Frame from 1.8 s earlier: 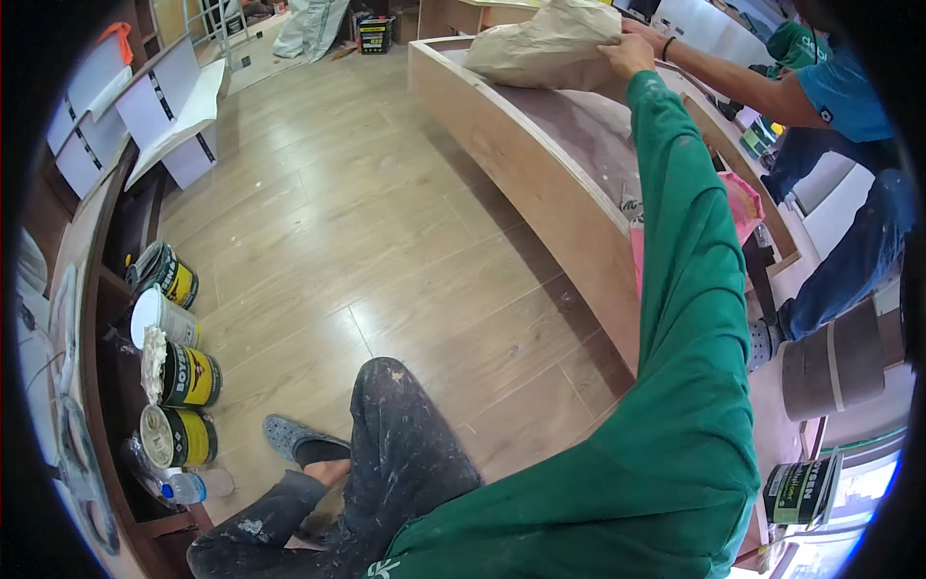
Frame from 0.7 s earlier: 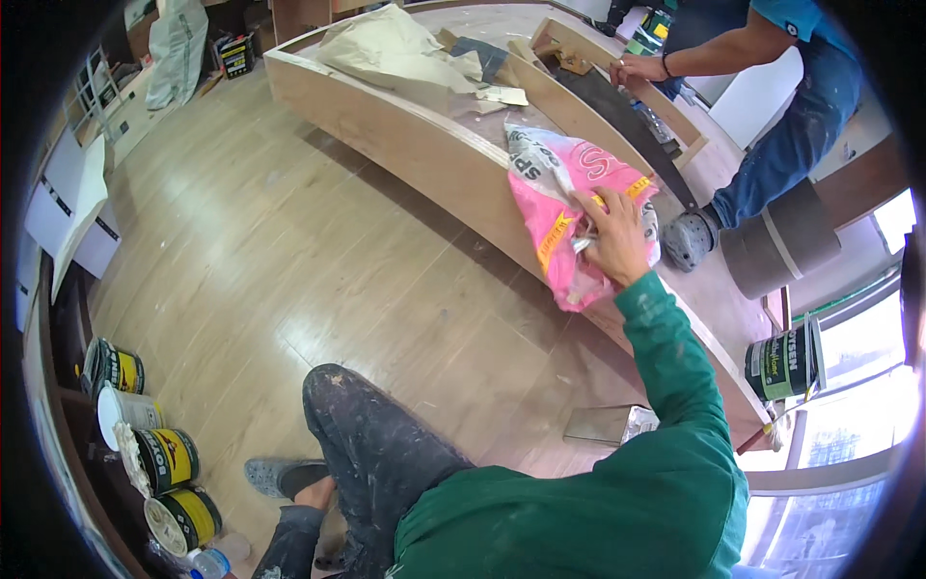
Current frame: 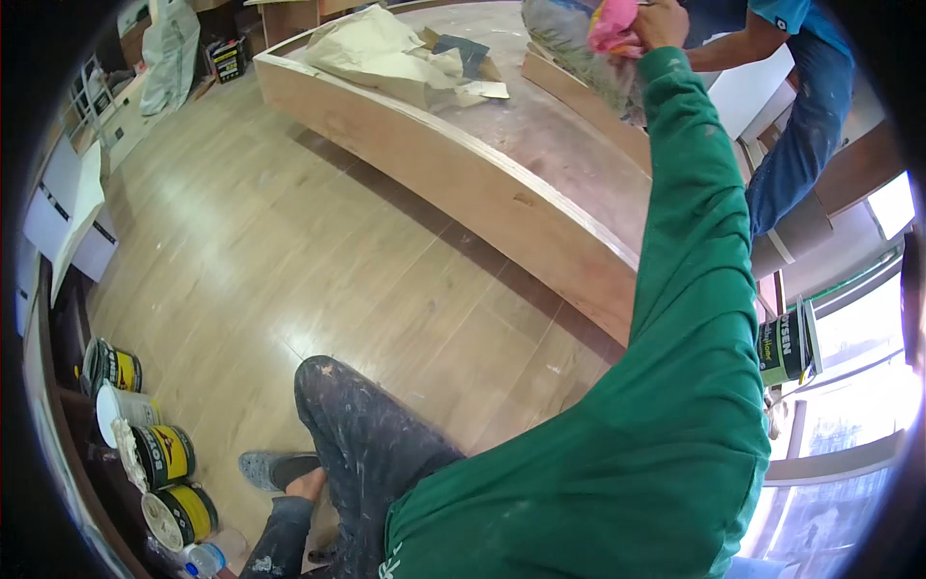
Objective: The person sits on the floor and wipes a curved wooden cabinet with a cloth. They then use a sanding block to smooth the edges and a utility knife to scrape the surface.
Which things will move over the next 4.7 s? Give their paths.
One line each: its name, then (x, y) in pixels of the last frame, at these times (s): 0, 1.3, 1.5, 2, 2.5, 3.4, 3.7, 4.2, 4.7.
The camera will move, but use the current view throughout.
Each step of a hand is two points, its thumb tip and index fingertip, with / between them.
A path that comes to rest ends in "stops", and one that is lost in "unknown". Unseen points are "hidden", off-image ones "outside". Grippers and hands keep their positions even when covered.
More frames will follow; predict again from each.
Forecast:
pink and white plastic bag: (587, 41) (517, 136) (456, 125) stops
left hand: (325, 474)/(322, 468) outside outside outside outside outside outside outside outside
right hand: outside (563, 154)/(550, 121) (475, 188)/(466, 156) unknown

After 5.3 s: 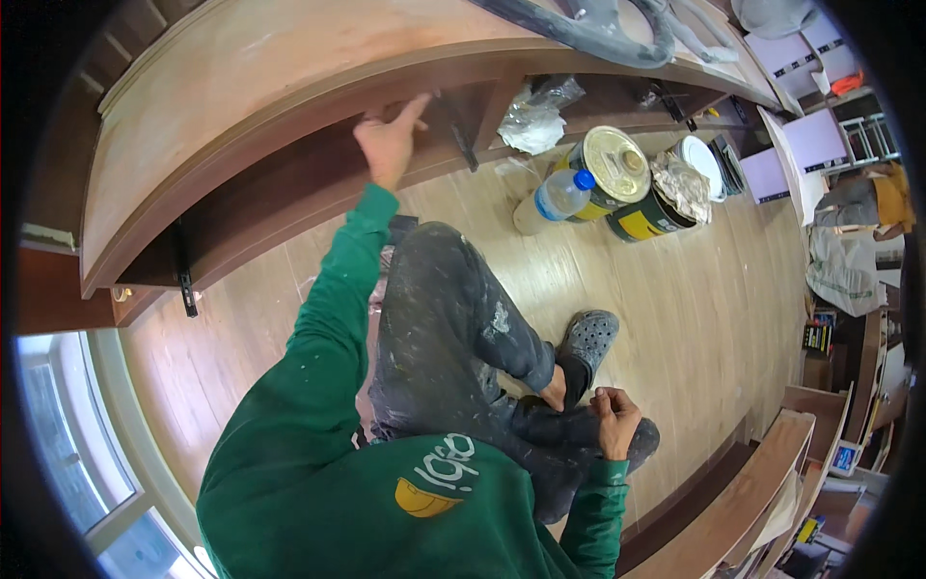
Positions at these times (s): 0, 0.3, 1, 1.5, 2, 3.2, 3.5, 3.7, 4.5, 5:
dark sanding block: (404, 227) (404, 227) (404, 227) (404, 227) (404, 227) (519, 275) (619, 323) (612, 342) (393, 172) hidden
left hand: (425, 100)/(413, 93) (351, 122)/(343, 121) (389, 239)/(401, 213) (374, 225)/(382, 198) (334, 397)/(314, 395) (497, 316)/(505, 292) (355, 120)/(361, 110) (317, 106)/(327, 97) (367, 210)/(368, 189) (532, 193)/(519, 186)
right hand: (602, 389)/(598, 394) (604, 388)/(600, 392) (609, 399)/(605, 403) (600, 381)/(596, 386) (611, 379)/(606, 381) (548, 299)/(547, 268) (642, 319)/(634, 304) (625, 337)/(618, 326) (621, 356)/(626, 331) (525, 507)/(532, 511)

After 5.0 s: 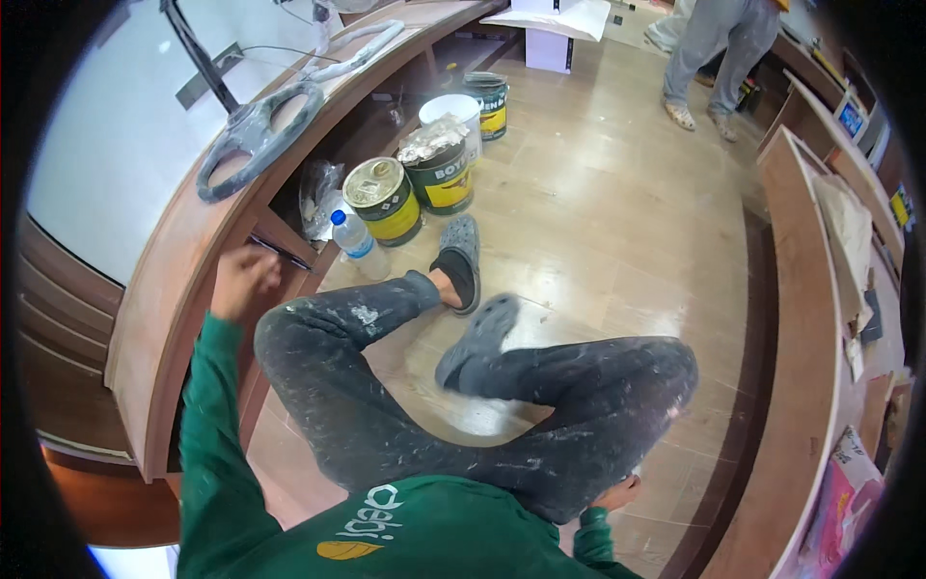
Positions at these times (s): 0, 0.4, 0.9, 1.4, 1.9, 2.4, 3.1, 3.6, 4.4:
yellow and black utility knife: hidden hidden hidden hidden hidden hidden (442, 81) (538, 44) (303, 327)
left hand: (273, 257)/(274, 260) (504, 144)/(502, 132) (595, 173)/(595, 167) (477, 131)/(479, 129) (454, 85)/(449, 88) (415, 142)/(409, 144) (447, 81)/(440, 86) (570, 31)/(545, 31) (246, 333)/(255, 336)
right hand: (611, 474)/(625, 473) (633, 383)/(636, 381) (611, 361)/(611, 365) (662, 156)/(661, 167) (493, 32)/(494, 34) (496, 27)/(493, 29) (498, 32)/(493, 33) (550, 52)/(541, 68) (306, 329)/(307, 341)

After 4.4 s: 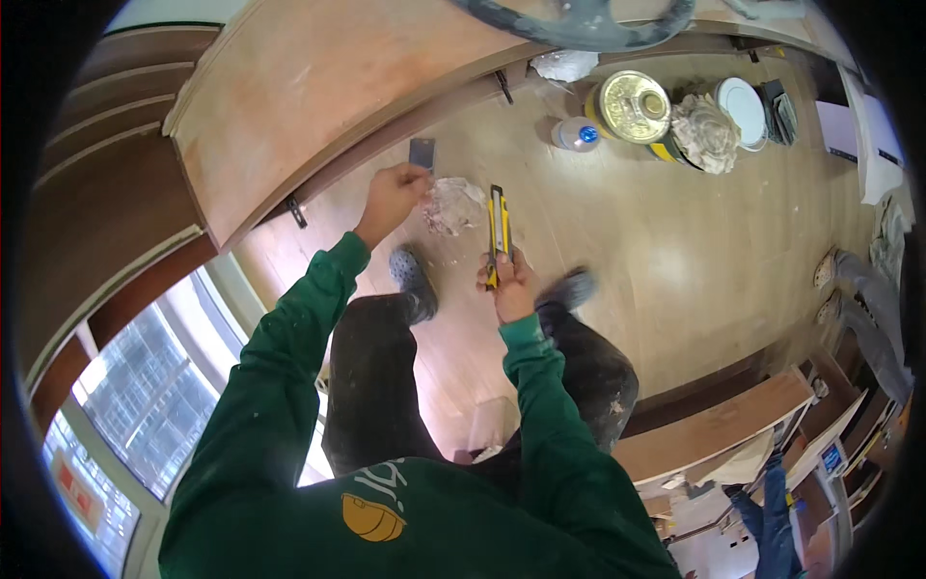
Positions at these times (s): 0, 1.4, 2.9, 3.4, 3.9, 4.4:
yellow and black utility knife: (498, 236) (466, 134) (475, 133) (451, 136) (461, 133) (467, 127)
left hand: (425, 180)/(428, 175) (461, 122)/(477, 109) (463, 135)/(452, 146) (452, 126)/(465, 121) (459, 129)/(468, 125) (444, 122)/(441, 119)
right hand: (503, 250)/(494, 249) (480, 153)/(464, 148) (489, 141)/(472, 133) (460, 152)/(449, 136) (467, 147)/(456, 146) (490, 136)/(461, 132)

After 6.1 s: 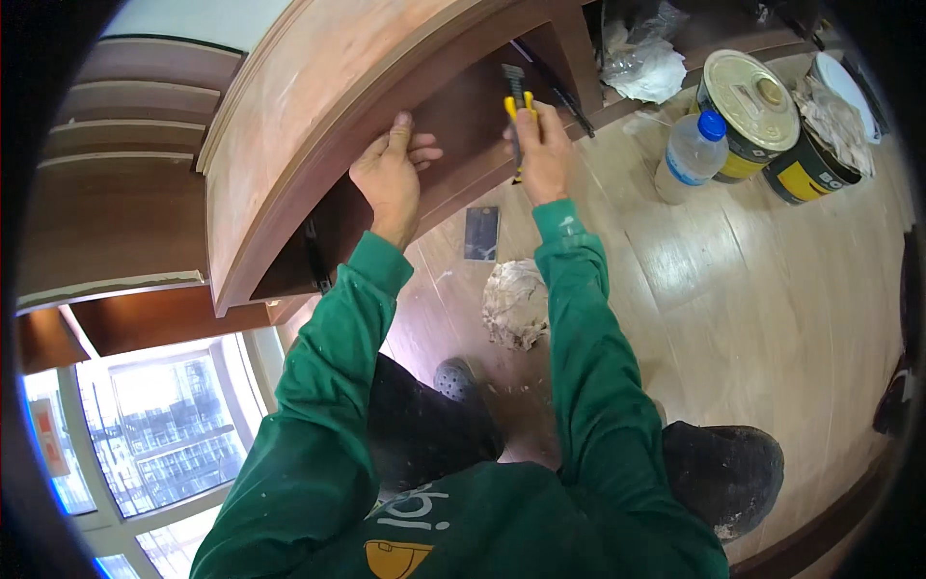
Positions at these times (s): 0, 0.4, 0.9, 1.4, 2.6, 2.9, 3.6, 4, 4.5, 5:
yellow and black utility knife: (518, 122) (491, 107) (486, 97) (487, 98) (540, 166) (538, 156) (611, 199) (485, 180) (459, 142) (447, 125)
left hand: (406, 114)/(419, 129) (420, 115)/(427, 122) (473, 104)/(472, 92) (477, 107)/(477, 94) (442, 113)/(454, 117) (437, 93)/(445, 90) (362, 154)/(371, 148) (385, 140)/(394, 130) (416, 126)/(423, 122) (433, 113)/(437, 101)
right hand: (520, 115)/(516, 105) (486, 96)/(489, 91) (491, 87)/(494, 76) (489, 85)/(490, 78) (551, 141)/(547, 128) (563, 125)/(556, 104) (637, 165)/(633, 133) (471, 182)/(487, 151) (459, 118)/(453, 116) (448, 103)/(452, 103)

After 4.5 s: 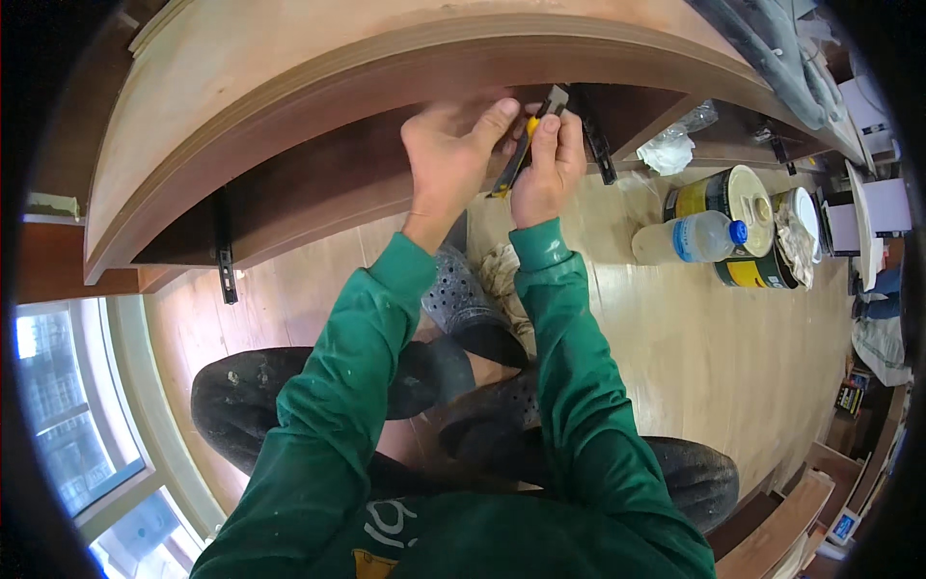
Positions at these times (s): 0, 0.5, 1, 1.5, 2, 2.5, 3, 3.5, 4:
yellow and black utility knife: (528, 140) (524, 115) (516, 116) (523, 120) (520, 121) (520, 120) (510, 117) (520, 121) (500, 120)
left hand: (511, 100)/(506, 97) (531, 96)/(532, 84) (519, 96)/(519, 81) (534, 96)/(536, 84) (534, 94)/(534, 81) (533, 94)/(533, 81) (518, 92)/(517, 79) (529, 93)/(529, 82) (508, 93)/(507, 79)
right hand: (552, 117)/(534, 109) (541, 93)/(533, 94) (534, 94)/(528, 86) (546, 97)/(539, 93) (542, 94)/(531, 96) (541, 91)/(534, 86) (529, 88)/(521, 85) (539, 92)/(533, 89) (515, 93)/(512, 91)

